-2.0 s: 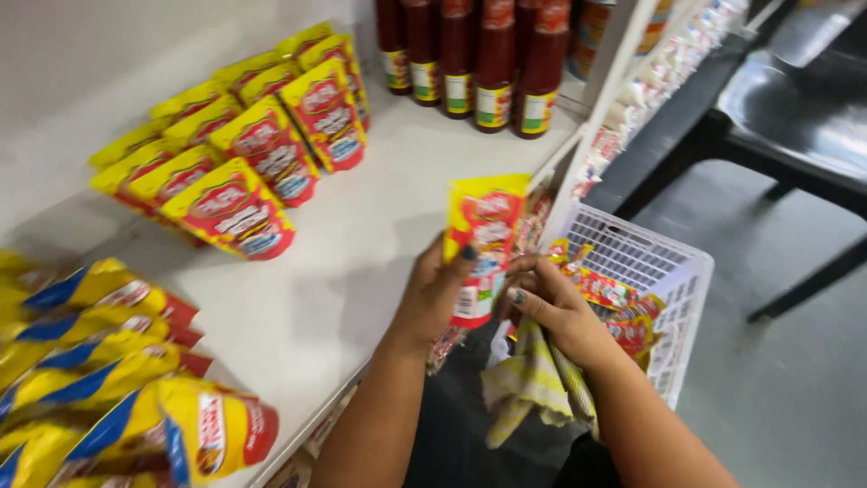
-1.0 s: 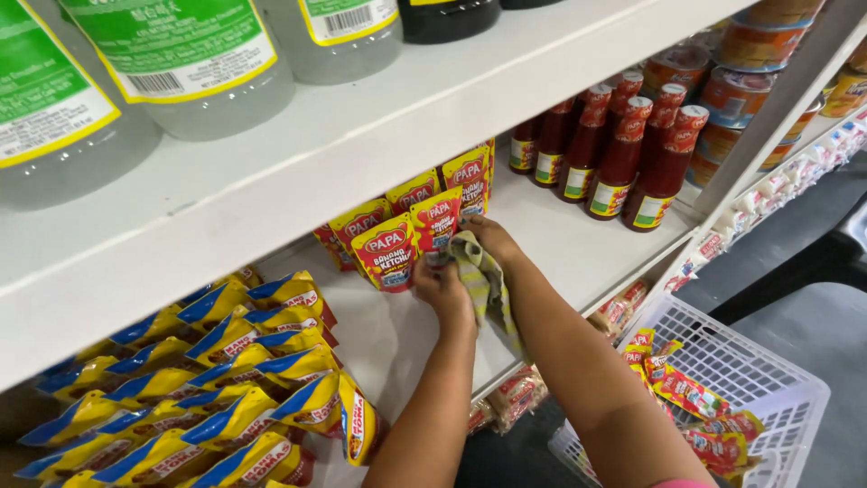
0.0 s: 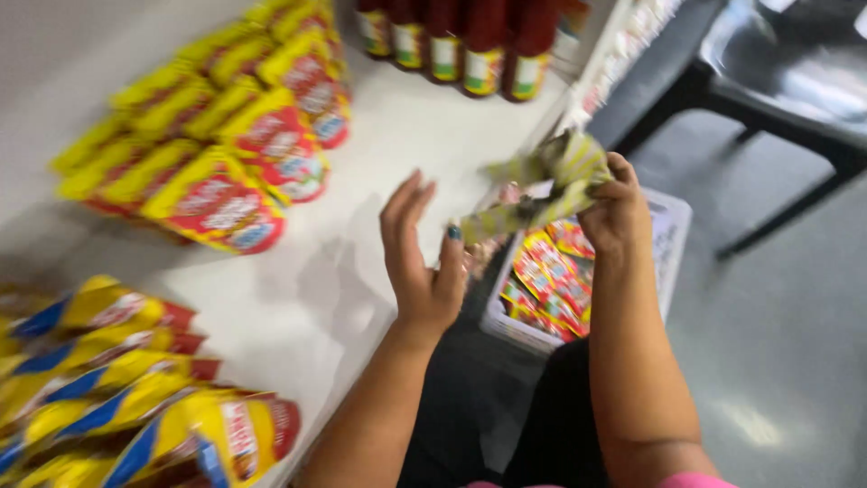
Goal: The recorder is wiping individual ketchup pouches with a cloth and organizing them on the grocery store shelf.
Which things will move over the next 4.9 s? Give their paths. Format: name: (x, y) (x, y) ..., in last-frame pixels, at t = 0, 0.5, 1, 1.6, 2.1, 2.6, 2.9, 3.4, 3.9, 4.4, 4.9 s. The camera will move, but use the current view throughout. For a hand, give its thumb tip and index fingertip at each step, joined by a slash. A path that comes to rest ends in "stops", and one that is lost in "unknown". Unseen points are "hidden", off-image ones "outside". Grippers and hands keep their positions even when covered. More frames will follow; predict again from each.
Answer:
yellow and grey striped cloth: (549, 183) (593, 263) (606, 193) (574, 162) (537, 212) (510, 216) (545, 243) (542, 310) (604, 207) (556, 210) (586, 213)
red and yellow banana ketchup pouch: hidden (531, 250) (513, 256) (505, 221) (532, 219) (523, 228) (523, 249) (556, 226) (510, 226) (515, 191) (537, 276)
left hand: (460, 230)/(437, 184) (530, 260)/(527, 259) (507, 246)/(495, 254) (530, 222)/(532, 204) (486, 241)/(507, 230) (482, 233)/(520, 221) (533, 234)/(544, 185) (537, 202)/(511, 149) (499, 219)/(514, 206) (514, 203)/(539, 211) (550, 264)/(559, 248)
right hand: (594, 194)/(609, 155) (598, 253)/(600, 216) (599, 244)/(600, 200) (560, 224)/(558, 184) (527, 297)/(525, 230) (500, 321)/(497, 245) (555, 257)/(566, 189) (553, 245)/(563, 228) (620, 249)/(623, 198) (524, 286)/(529, 232) (617, 201)/(619, 169)

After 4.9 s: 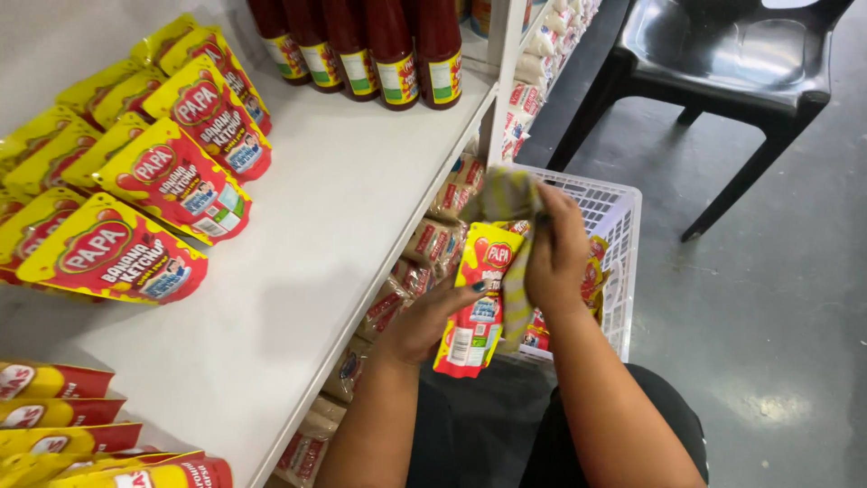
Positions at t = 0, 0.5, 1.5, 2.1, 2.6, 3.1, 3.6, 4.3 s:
yellow and grey striped cloth: (512, 230) (456, 359) (336, 203) (373, 172) (582, 248) (609, 235) (593, 203) (454, 229)
red and yellow banana ketchup pouch: (478, 298) (353, 214) (248, 150) (244, 124) stops
red and yellow banana ketchup pouch: hidden hidden hidden hidden hidden hidden (504, 313) (445, 279)
left hand: (481, 286)/(495, 268) (387, 184)/(278, 173) (316, 187)/(254, 183) (358, 157)/(282, 129) (514, 271)/(512, 251) (499, 302)/(493, 297) (508, 307)/(502, 307) (420, 244)/(475, 215)
right hand: (542, 215)/(537, 183) (406, 283)/(402, 233) (293, 154)/(282, 148) (355, 105)/(360, 92) (609, 215)/(616, 202) (607, 236)/(611, 201) (595, 222)/(594, 191) (455, 256)/(445, 220)

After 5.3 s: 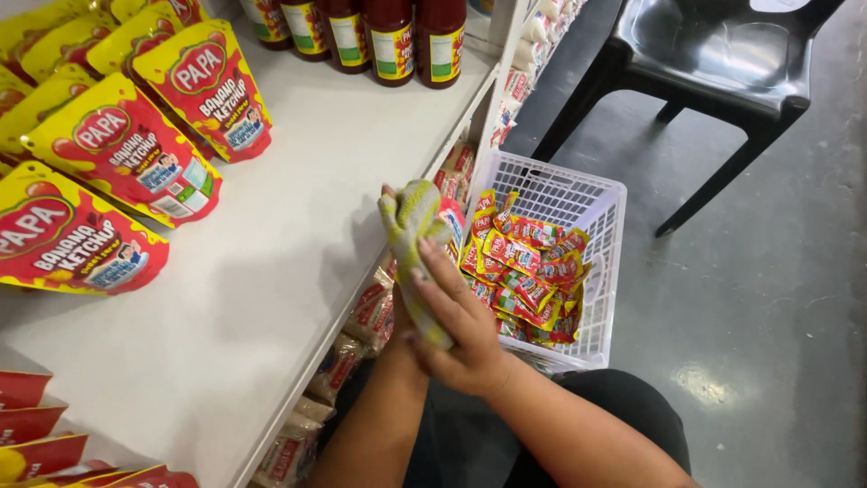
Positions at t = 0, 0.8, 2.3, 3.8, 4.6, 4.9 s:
yellow and grey striped cloth: (417, 255) (565, 275) (415, 257) (293, 259) (559, 267) (573, 280)
red and yellow banana ketchup pouch: (444, 224) (509, 256) (397, 184) (151, 226) (176, 241) (176, 241)
left hand: (428, 267)/(425, 241) (442, 291)/(483, 261) (393, 284)/(390, 236) (268, 275)/(201, 244) (494, 294)/(496, 274) (482, 317)/(484, 316)
right hand: (402, 335)/(409, 276) (557, 205)/(600, 190) (439, 334)/(411, 313) (211, 208)/(195, 201) (549, 226)/(549, 197) (555, 264)/(554, 240)

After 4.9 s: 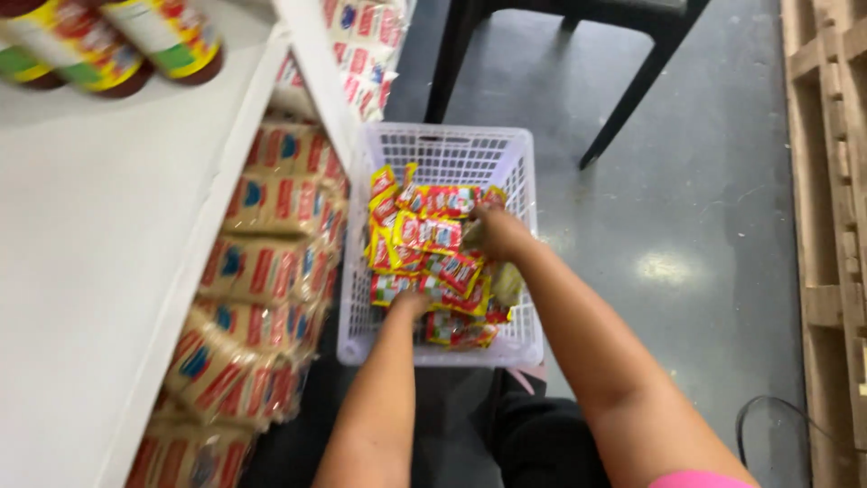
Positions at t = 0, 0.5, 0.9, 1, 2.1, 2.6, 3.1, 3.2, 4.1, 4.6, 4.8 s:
yellow and grey striped cloth: (499, 264) (482, 258) (405, 238) (383, 223) (450, 249) (448, 284) (398, 290) (382, 279) (250, 358) (88, 387) (77, 385)
red and yellow banana ketchup pouch: hidden (434, 296) (376, 257) (377, 258) (391, 284) (403, 292) (365, 417) (370, 401) outside outside outside
left hand: (423, 317)/(427, 312) (446, 284)/(441, 290) (372, 249)/(379, 238) (371, 253)/(378, 242) (348, 250)/(386, 238) (350, 302)/(396, 260) (342, 307)/(386, 274) (336, 319)/(375, 275) outside outside outside
right hand: (475, 252)/(469, 224) (459, 233)/(446, 211) (429, 274)/(406, 226) (392, 328)/(362, 271) (481, 241)/(459, 221) (432, 246)/(454, 187) (366, 390)/(333, 327) (347, 331)/(311, 267) (112, 370)/(30, 361) outside outside

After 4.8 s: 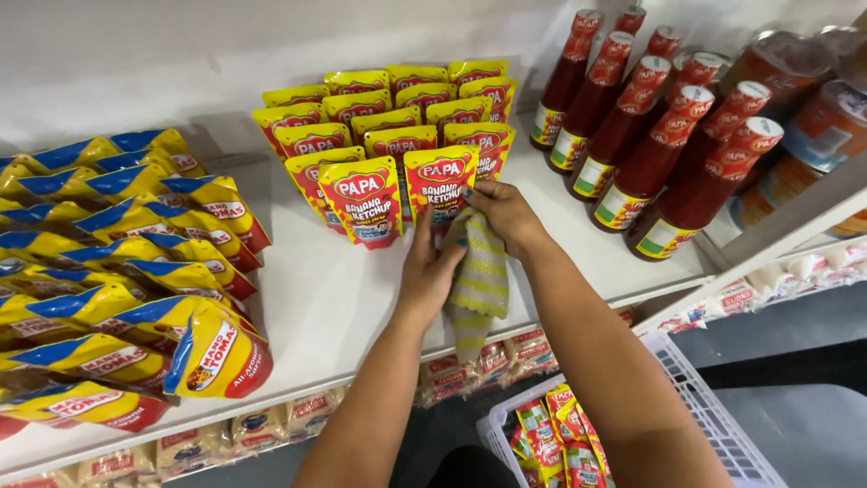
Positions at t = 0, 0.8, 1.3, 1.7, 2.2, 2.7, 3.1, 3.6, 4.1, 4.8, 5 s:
yellow and grey striped cloth: (477, 278) (655, 444) (619, 454) (688, 463) (688, 418) (614, 427) (633, 375) (700, 371) (675, 444) (567, 350) (514, 391)
red and yellow banana ketchup pouch: (440, 186) (461, 176) stops
red and yellow banana ketchup pouch: hidden hidden hidden (630, 432) (595, 415) (640, 358) (603, 370) (636, 402) (675, 388) (536, 311) (529, 300)
left hand: (466, 245)/(428, 207) (602, 390)/(636, 356) (600, 429)/(628, 396) (597, 381)/(601, 374) (559, 394)/(611, 379) (555, 363)/(590, 374) (573, 353)/(599, 331) (595, 427)/(604, 360) (658, 455)/(667, 374) (501, 331)/(541, 325) (471, 296)/(548, 293)
right hand: (465, 195)/(461, 191) (677, 411)/(679, 404) (604, 463)/(614, 426) (682, 451)/(665, 425) (747, 442)/(779, 439) (571, 474)/(590, 407) (617, 454)/(622, 397) (734, 387)/(713, 358) (671, 447)/(681, 401) (552, 442)/(544, 385) (573, 453)/(556, 450)

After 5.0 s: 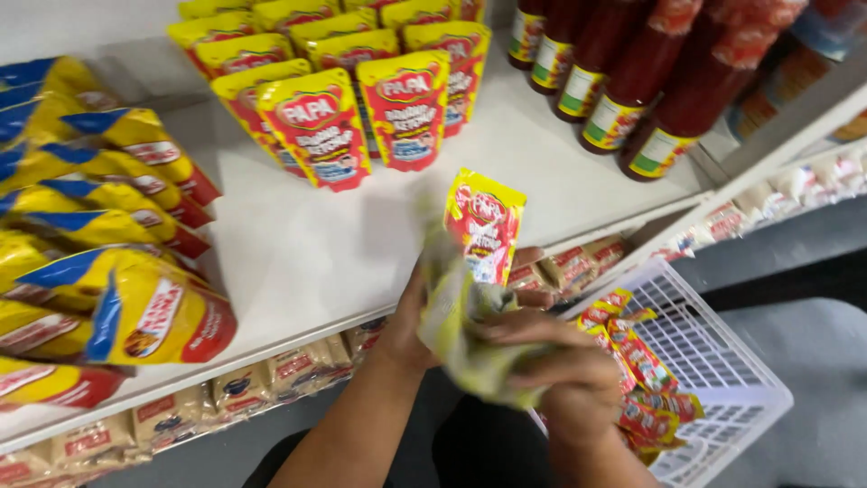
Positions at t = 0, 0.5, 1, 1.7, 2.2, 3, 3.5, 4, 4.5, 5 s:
yellow and grey striped cloth: (467, 325) (461, 292) (514, 190) (581, 242) (629, 360) (630, 347) (768, 305) (746, 323) (692, 295) (661, 323)
red and yellow banana ketchup pouch: (482, 230) (408, 195) (510, 104) (491, 92) stops
red and yellow banana ketchup pouch: hidden hidden hidden hidden hidden (592, 356) (624, 349) (652, 357) (578, 341) (621, 347)
left hand: (425, 235)/(507, 226) (451, 228)/(358, 161) (469, 212)/(446, 155) (561, 264)/(573, 230) (569, 382)/(596, 351) (564, 361)/(571, 316) (615, 316)/(653, 289) (677, 341)/(711, 296) (581, 304)/(613, 299) (650, 288)/(663, 250)
right hand: (527, 382)/(511, 381) (453, 270)/(448, 238) (535, 133)/(533, 125) (575, 265)/(585, 211) (586, 353)/(586, 336) (644, 370)/(615, 339) (712, 306)/(802, 309) (685, 408)/(719, 322) (644, 395)/(650, 311) (662, 387)/(646, 312)

